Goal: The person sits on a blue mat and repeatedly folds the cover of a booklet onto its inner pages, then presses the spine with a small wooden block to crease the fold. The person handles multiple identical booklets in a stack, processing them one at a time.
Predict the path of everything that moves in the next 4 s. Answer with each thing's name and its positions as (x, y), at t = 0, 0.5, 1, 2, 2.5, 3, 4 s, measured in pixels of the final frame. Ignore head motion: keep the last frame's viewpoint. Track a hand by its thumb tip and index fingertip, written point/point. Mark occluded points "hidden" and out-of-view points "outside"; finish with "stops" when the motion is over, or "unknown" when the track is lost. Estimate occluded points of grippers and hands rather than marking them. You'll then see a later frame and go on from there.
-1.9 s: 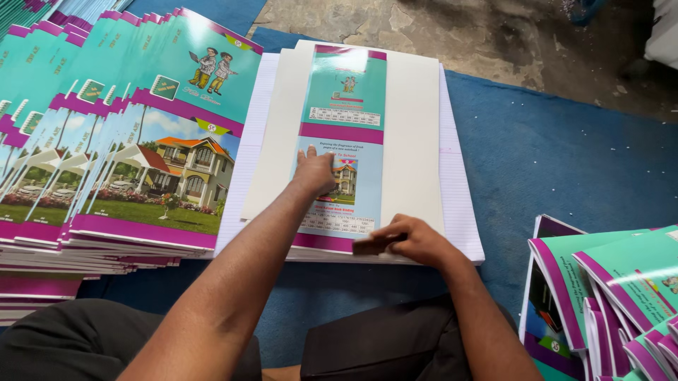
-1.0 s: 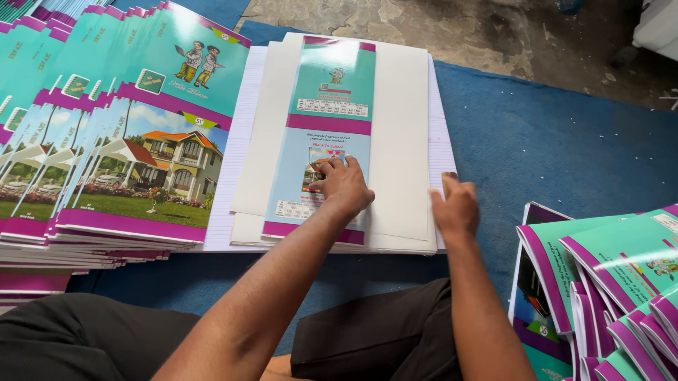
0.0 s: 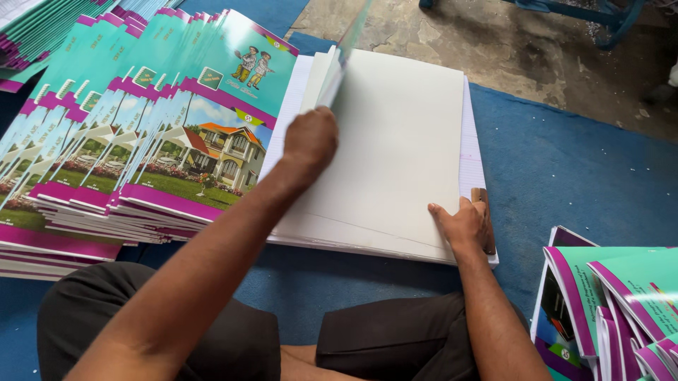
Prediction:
teal and purple booklet: (333, 85) (264, 103) (226, 119) (211, 115) stops
teal and purple booklet: (377, 150) (377, 150) (377, 150) (373, 137) (373, 134) (384, 136) (407, 143)
left hand: (324, 124)/(322, 126) (228, 103)/(222, 105) (176, 130)/(171, 120) (242, 137)/(235, 115) (288, 172)/(277, 159) (297, 183)/(295, 163) (338, 188)/(344, 173)
right hand: (429, 208)/(461, 203) (476, 219)/(481, 204) (466, 209)/(480, 203) (438, 212)/(460, 216) (438, 208)/(474, 198) (487, 184)/(480, 178) (392, 182)/(407, 149)

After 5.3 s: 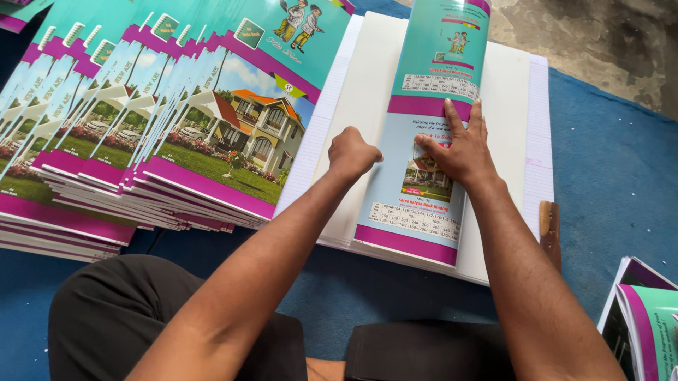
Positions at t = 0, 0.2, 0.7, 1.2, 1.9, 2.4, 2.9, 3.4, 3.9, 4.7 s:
small brown wooden block: (550, 235) (550, 235) (550, 235) (550, 235) (550, 235) (550, 235) (550, 235) (550, 235) (516, 183) (465, 141)
teal and purple booklet: (429, 125) (427, 125) (423, 129) (423, 131) (424, 136) (425, 132) (427, 137) stops
left hand: (380, 158)/(362, 153) (376, 159)/(362, 149) (362, 153)/(361, 146) (372, 147)/(378, 145) (389, 183)/(390, 164) (393, 186)/(405, 143) (394, 188)/(413, 151) (394, 196)/(412, 165) (395, 197)/(413, 164) (394, 189)/(413, 158)
right hand: (417, 141)/(447, 103) (413, 142)/(444, 105) (407, 146)/(438, 108) (405, 148)/(435, 111) (406, 147)/(429, 116) (413, 147)/(434, 115) (506, 161)/(514, 153) (547, 234)/(563, 232) (513, 195)/(512, 184) (471, 158)/(466, 134)

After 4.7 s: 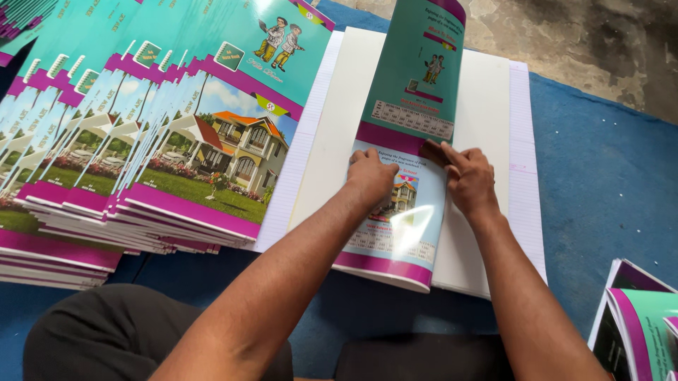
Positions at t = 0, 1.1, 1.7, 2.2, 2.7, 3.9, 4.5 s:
small brown wooden block: (439, 155) (450, 58) (449, 41) (446, 65) (444, 109) (453, 281) (497, 256)
left hand: (375, 204)/(392, 172) (383, 197)/(387, 170) (378, 198)/(383, 163) (382, 192)/(387, 168) (370, 196)/(386, 169) (368, 203)/(384, 168) (366, 202)/(387, 161)
right hand: (450, 169)/(443, 146) (456, 76)/(461, 57) (459, 61)/(459, 45) (452, 88)/(457, 68) (446, 128)/(448, 107) (437, 268)/(417, 251) (458, 245)/(452, 223)

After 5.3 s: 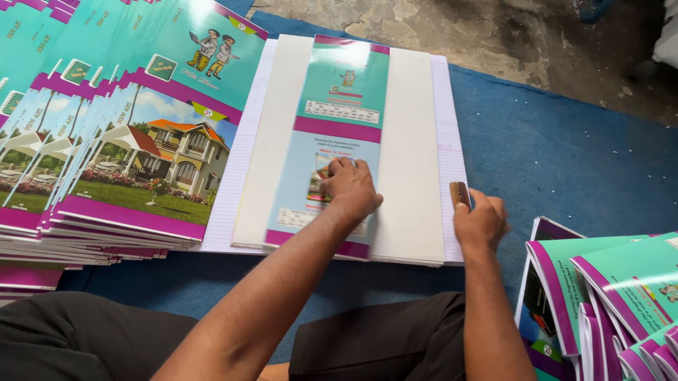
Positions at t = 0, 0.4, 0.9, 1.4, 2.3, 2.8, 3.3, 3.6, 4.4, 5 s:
teal and purple booklet: (336, 142) (313, 124) (294, 71) (208, 107) (177, 120) stops
teal and purple booklet: (405, 148) (405, 148) (405, 148) (405, 148) (297, 155) (314, 155) (311, 152) (314, 152) (311, 158) (308, 161)
left hand: (379, 200)/(356, 163) (339, 174)/(331, 150) (282, 116)/(275, 98) (164, 104)/(158, 108) (221, 149)/(221, 140) (256, 168)/(254, 166) (255, 162)/(254, 155) (266, 157)/(258, 156) (270, 154)/(267, 160) (270, 171)/(271, 163)
right hand: (460, 208)/(470, 193) (420, 204)/(445, 199) (424, 207)/(447, 204) (417, 208)/(457, 195) (443, 197)/(454, 187) (451, 188)/(440, 190) (464, 183)/(443, 177) (461, 188)/(442, 181) (450, 195)/(432, 188) (442, 205)/(446, 185)

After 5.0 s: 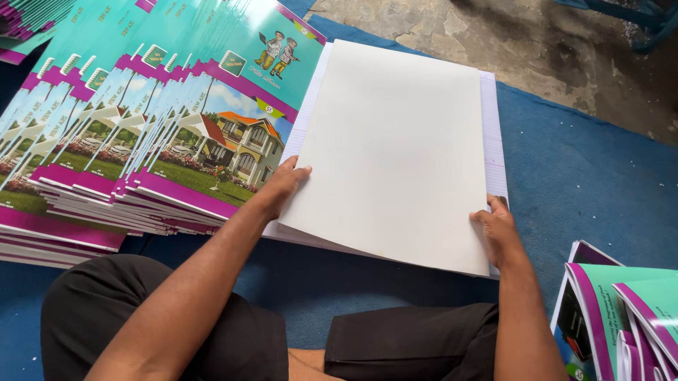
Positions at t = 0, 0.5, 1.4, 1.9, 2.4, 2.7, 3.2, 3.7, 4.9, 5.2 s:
teal and purple booklet: (394, 152) (418, 156) (409, 135) (387, 132) (384, 141) stops
left hand: (309, 167)/(308, 160) (329, 169)/(325, 159) (354, 152)/(349, 162) (352, 152)/(346, 159) (337, 153)/(324, 151) (337, 155)/(324, 148) (328, 152)/(325, 148) (350, 158)/(351, 154) (365, 191)/(372, 151) (364, 190)/(373, 156)
right hand: (473, 216)/(476, 197) (512, 184)/(490, 164) (382, 185)/(386, 156) (385, 141)/(391, 121) (375, 150)/(401, 117) (372, 153)/(397, 122) (369, 154)/(394, 123) (368, 156)/(391, 128) (442, 168)/(452, 158) (481, 214)/(501, 206)

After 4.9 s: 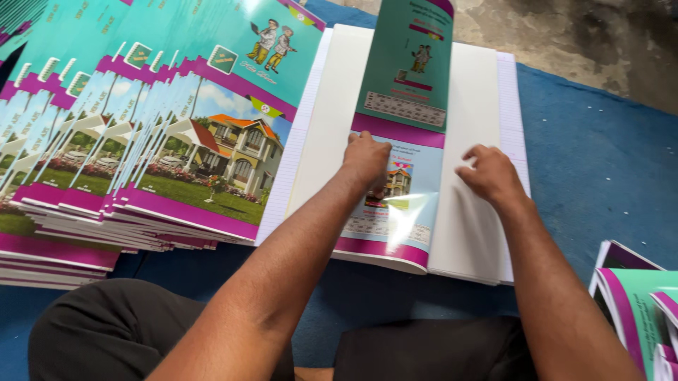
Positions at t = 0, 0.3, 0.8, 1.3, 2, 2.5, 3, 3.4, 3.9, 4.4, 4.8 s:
small brown wooden block: (521, 237) (521, 237) (523, 234) (432, 183) (430, 114) (440, 72) (445, 49) (441, 62) (433, 102) (424, 160) (418, 221)
left hand: (376, 198)/(382, 155) (374, 197)/(383, 159) (375, 199)/(385, 155) (374, 198)/(384, 151) (368, 196)/(386, 150) (383, 175)/(388, 147) (375, 185)/(384, 148) (377, 186)/(386, 149) (375, 186)/(387, 149) (369, 195)/(381, 153) (370, 197)/(381, 156)
right hand: (458, 171)/(468, 159) (501, 219)/(522, 209) (512, 230)/(533, 223) (444, 192)/(431, 174) (445, 128)/(437, 107) (449, 85)/(449, 66) (456, 43)/(453, 48) (446, 72)/(450, 53) (439, 113)/(440, 93) (437, 169)/(424, 148) (432, 224)/(413, 208)

